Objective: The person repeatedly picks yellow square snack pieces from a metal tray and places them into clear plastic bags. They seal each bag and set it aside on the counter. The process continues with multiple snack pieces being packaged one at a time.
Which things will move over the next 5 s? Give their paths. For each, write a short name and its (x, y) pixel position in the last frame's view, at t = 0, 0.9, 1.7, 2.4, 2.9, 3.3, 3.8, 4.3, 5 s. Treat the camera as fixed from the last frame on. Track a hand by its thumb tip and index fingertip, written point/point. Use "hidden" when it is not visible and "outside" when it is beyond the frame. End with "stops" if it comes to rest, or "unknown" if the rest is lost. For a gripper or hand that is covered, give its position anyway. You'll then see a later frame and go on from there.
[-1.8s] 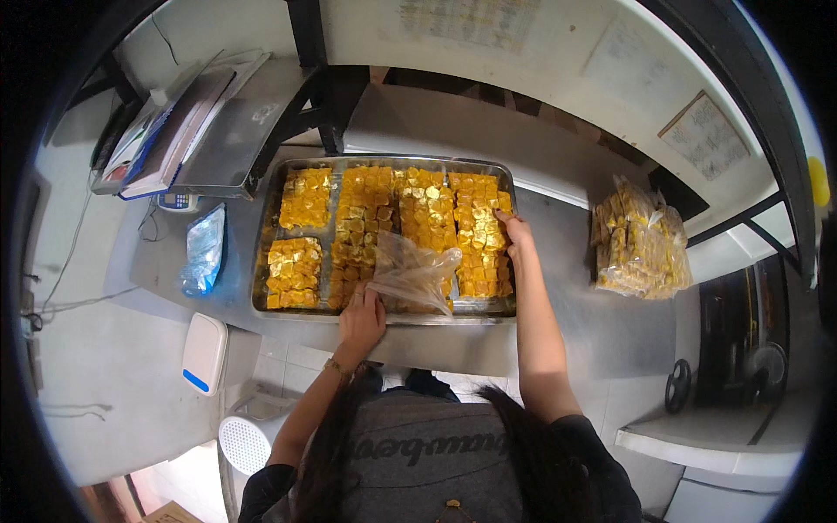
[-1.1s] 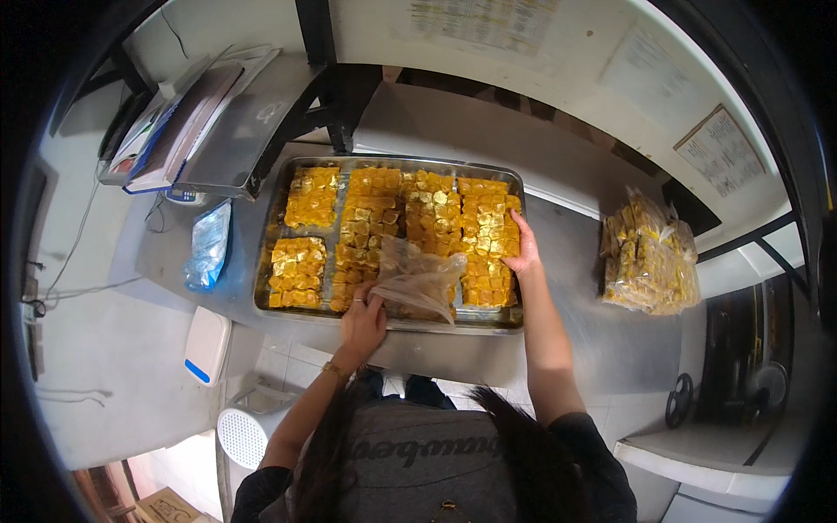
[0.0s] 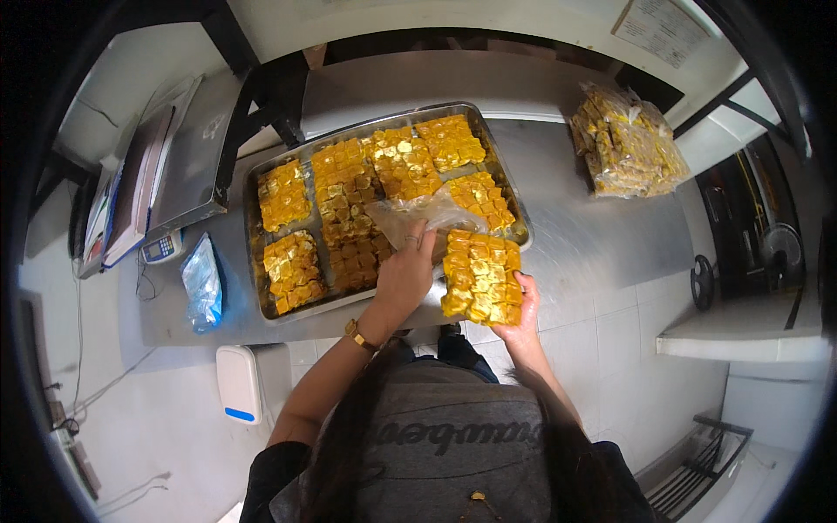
slab of gold-wrapped square snacks: (483, 277) (464, 237) (460, 226) (500, 205) (511, 206) (510, 217) (440, 250) (405, 267) (359, 272)
clear plastic bag: (421, 218) (444, 229) (454, 227) (491, 205) (504, 212) (505, 224) (428, 251) (389, 274) (351, 278)
left hand: (424, 256)/(427, 233) (476, 282)/(491, 254) (525, 272)/(528, 265) (489, 232)/(494, 219) (496, 272)/(500, 263) (510, 280)/(515, 266) (411, 307)/(400, 303) (362, 314)/(362, 308) (327, 254)/(320, 227)
right hand: (519, 271)/(493, 257) (490, 261)/(482, 250) (490, 254)/(478, 239) (527, 221)/(515, 206) (541, 213)/(526, 198) (535, 216)/(521, 207) (409, 258)/(409, 216) (400, 253)/(349, 234) (355, 255)/(340, 245)

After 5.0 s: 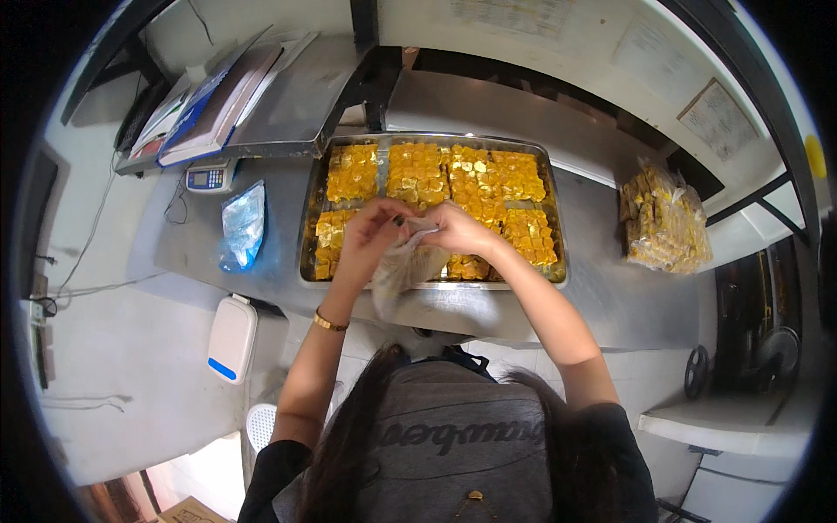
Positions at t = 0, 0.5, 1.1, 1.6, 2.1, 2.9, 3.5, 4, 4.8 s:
slab of gold-wrapped square snacks: (418, 261) (449, 261) (466, 254) (475, 260) (479, 268) (491, 261) (476, 299) (504, 341) (502, 296)
clear plastic bag: (409, 264) (444, 260) (461, 244) (476, 256) (485, 266) (501, 263) (482, 302) (508, 321) (503, 277)
left hand: (398, 234)/(400, 208) (440, 241)/(434, 230) (439, 228)/(437, 222) (435, 213)/(441, 226) (448, 300)/(436, 305) (440, 246)/(443, 252) (434, 320)/(425, 327) (500, 289)/(506, 275) (462, 227)/(468, 225)
right hand: (417, 246)/(405, 233) (402, 218)/(422, 215) (455, 213)/(451, 208) (518, 225)/(511, 223) (512, 267)/(521, 260) (552, 255)/(558, 255) (540, 301)/(542, 293) (535, 277)/(532, 267) (554, 247)/(555, 244)

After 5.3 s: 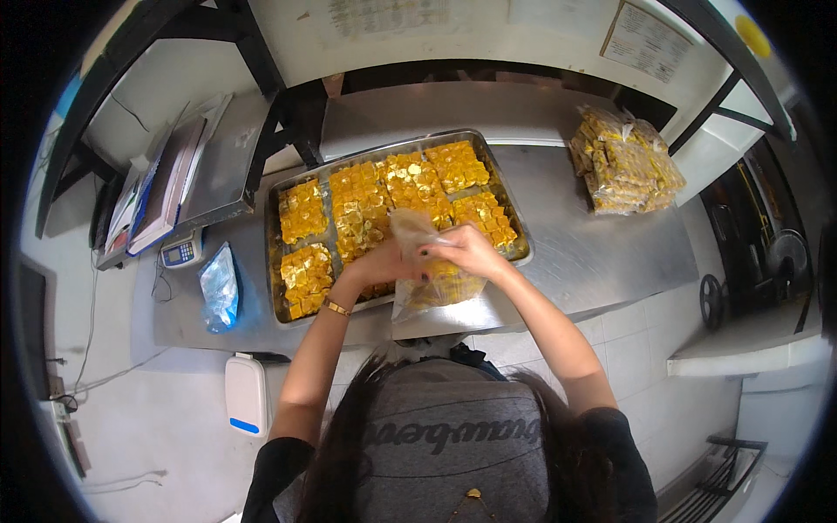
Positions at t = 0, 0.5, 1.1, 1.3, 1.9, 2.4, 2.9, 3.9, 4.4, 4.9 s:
slab of gold-wrapped square snacks: (447, 280) (429, 240) (416, 235) (414, 243) (421, 231) (416, 251) (433, 259) (424, 259) (433, 252) (439, 258)
clear plastic bag: (435, 268) (409, 233) (406, 232) (405, 239) (412, 223) (416, 241) (431, 243) (415, 252) (422, 247) (435, 254)
left hand: (430, 260)/(432, 230) (380, 211)/(405, 199) (380, 207)/(382, 202) (376, 214)/(380, 211) (397, 207)/(400, 198) (432, 201)/(437, 171) (405, 250)/(410, 246) (400, 227)/(412, 224) (398, 232)/(415, 236) (433, 228)/(437, 220)
right hand: (427, 250)/(428, 252) (419, 172)/(415, 140) (447, 204)/(436, 200) (447, 212)/(440, 210) (454, 202)/(452, 190) (417, 210)/(411, 201) (422, 184)/(401, 208) (394, 217)/(417, 177) (410, 243)/(438, 218) (390, 218)/(394, 208)

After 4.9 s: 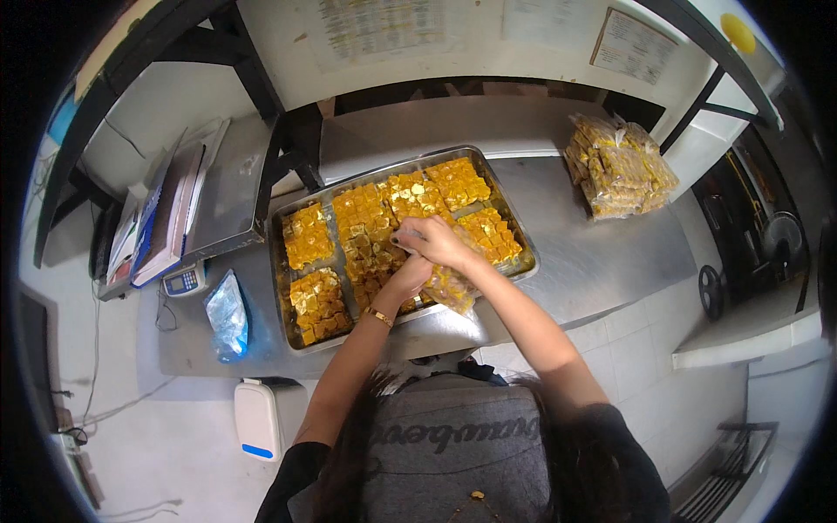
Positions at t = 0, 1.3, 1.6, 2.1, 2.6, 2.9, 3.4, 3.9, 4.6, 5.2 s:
slab of gold-wrapped square snacks: (449, 277) (492, 207) (622, 270) (486, 296) (454, 293) (460, 293) (466, 289) (460, 286) (472, 288) (466, 275)
clear plastic bag: (445, 273) (491, 207) (615, 264) (483, 292) (453, 289) (459, 289) (465, 287) (460, 284) (472, 286) (466, 273)
left hand: (440, 247)/(443, 238) (495, 213)/(507, 210) (554, 262)/(554, 255) (462, 251)/(462, 247) (437, 259)/(438, 252) (433, 255)/(434, 248) (433, 259)/(436, 251) (435, 252)/(440, 252) (428, 259)/(431, 249) (427, 252)/(426, 247)
right hand: (400, 241)/(402, 230) (500, 226)/(493, 227) (527, 248)/(515, 260) (483, 253)/(479, 249) (454, 259)/(450, 254) (448, 262)/(443, 254) (442, 260)/(440, 254) (449, 257)/(452, 251) (441, 249)/(441, 250) (455, 248)/(452, 226)

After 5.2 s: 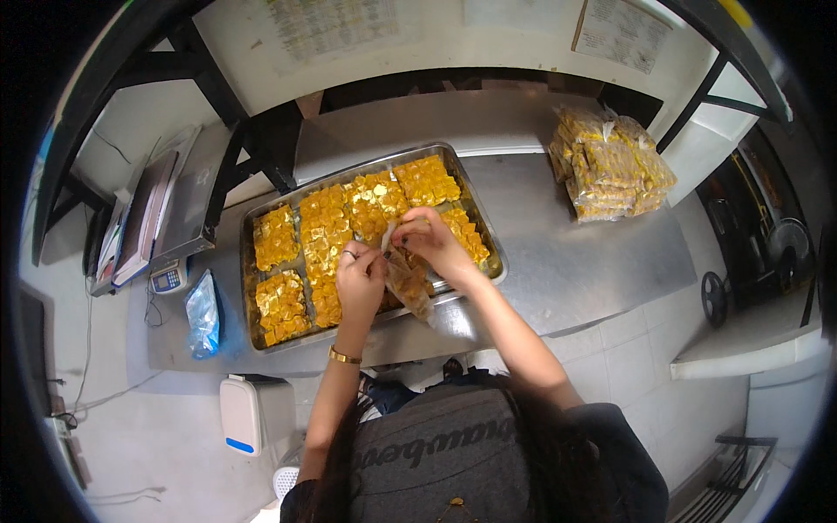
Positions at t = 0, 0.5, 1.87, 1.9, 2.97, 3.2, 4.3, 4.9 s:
slab of gold-wrapped square snacks: (409, 282) (454, 250) (525, 166) stops
clear plastic bag: (409, 280) (453, 249) (525, 166) stops
blue pack of plastic bags: (203, 315) (203, 315) (203, 315) (203, 315) (216, 315) stops
clear plastic bag: hidden hidden hidden hidden hidden (226, 316) (355, 280) (353, 275)
left hand: (379, 256)/(378, 251) (416, 229)/(417, 213) (207, 354)/(197, 354) (209, 354)/(199, 355) (239, 324)/(224, 322) (243, 330)/(232, 326) (253, 278)/(229, 265) (318, 273)/(315, 254)
right hand: (406, 253)/(404, 229) (471, 255)/(468, 242) (385, 232)/(373, 235) (363, 251)/(351, 255) (233, 320)/(229, 318) (236, 295)/(230, 294) (362, 234)/(343, 225) (379, 244)/(369, 246)

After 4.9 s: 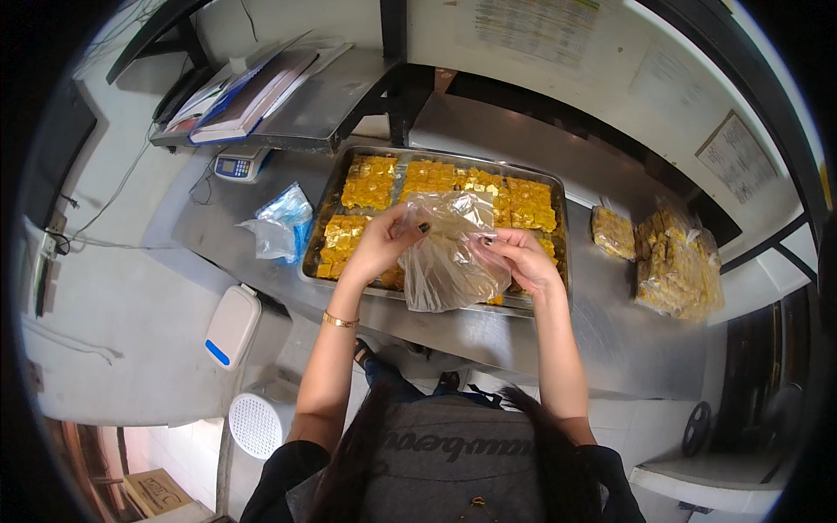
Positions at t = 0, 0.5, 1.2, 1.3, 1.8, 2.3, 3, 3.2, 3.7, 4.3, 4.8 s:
clear plastic bag: (451, 252) (451, 247) (452, 268) (455, 269) (482, 242) (473, 229) (466, 237) (471, 260) (466, 243) (474, 235) (459, 203)
left hand: (420, 234)/(424, 216) (461, 252)/(460, 257) (426, 210)/(434, 215) (442, 212)/(446, 215) (450, 232)/(455, 220) (432, 228)/(438, 197) (444, 262)/(450, 231) (448, 279)/(448, 259) (424, 252)/(431, 246) (429, 241)/(436, 234) (408, 218)/(417, 193)
right hand: (490, 238)/(477, 235) (469, 265)/(481, 256) (507, 268)/(507, 250) (503, 255)/(503, 227) (525, 244)/(516, 243) (523, 243)/(510, 219) (515, 263)/(506, 246) (514, 268)/(513, 257) (505, 255)/(498, 251) (517, 245)/(515, 238) (516, 209)/(511, 195)

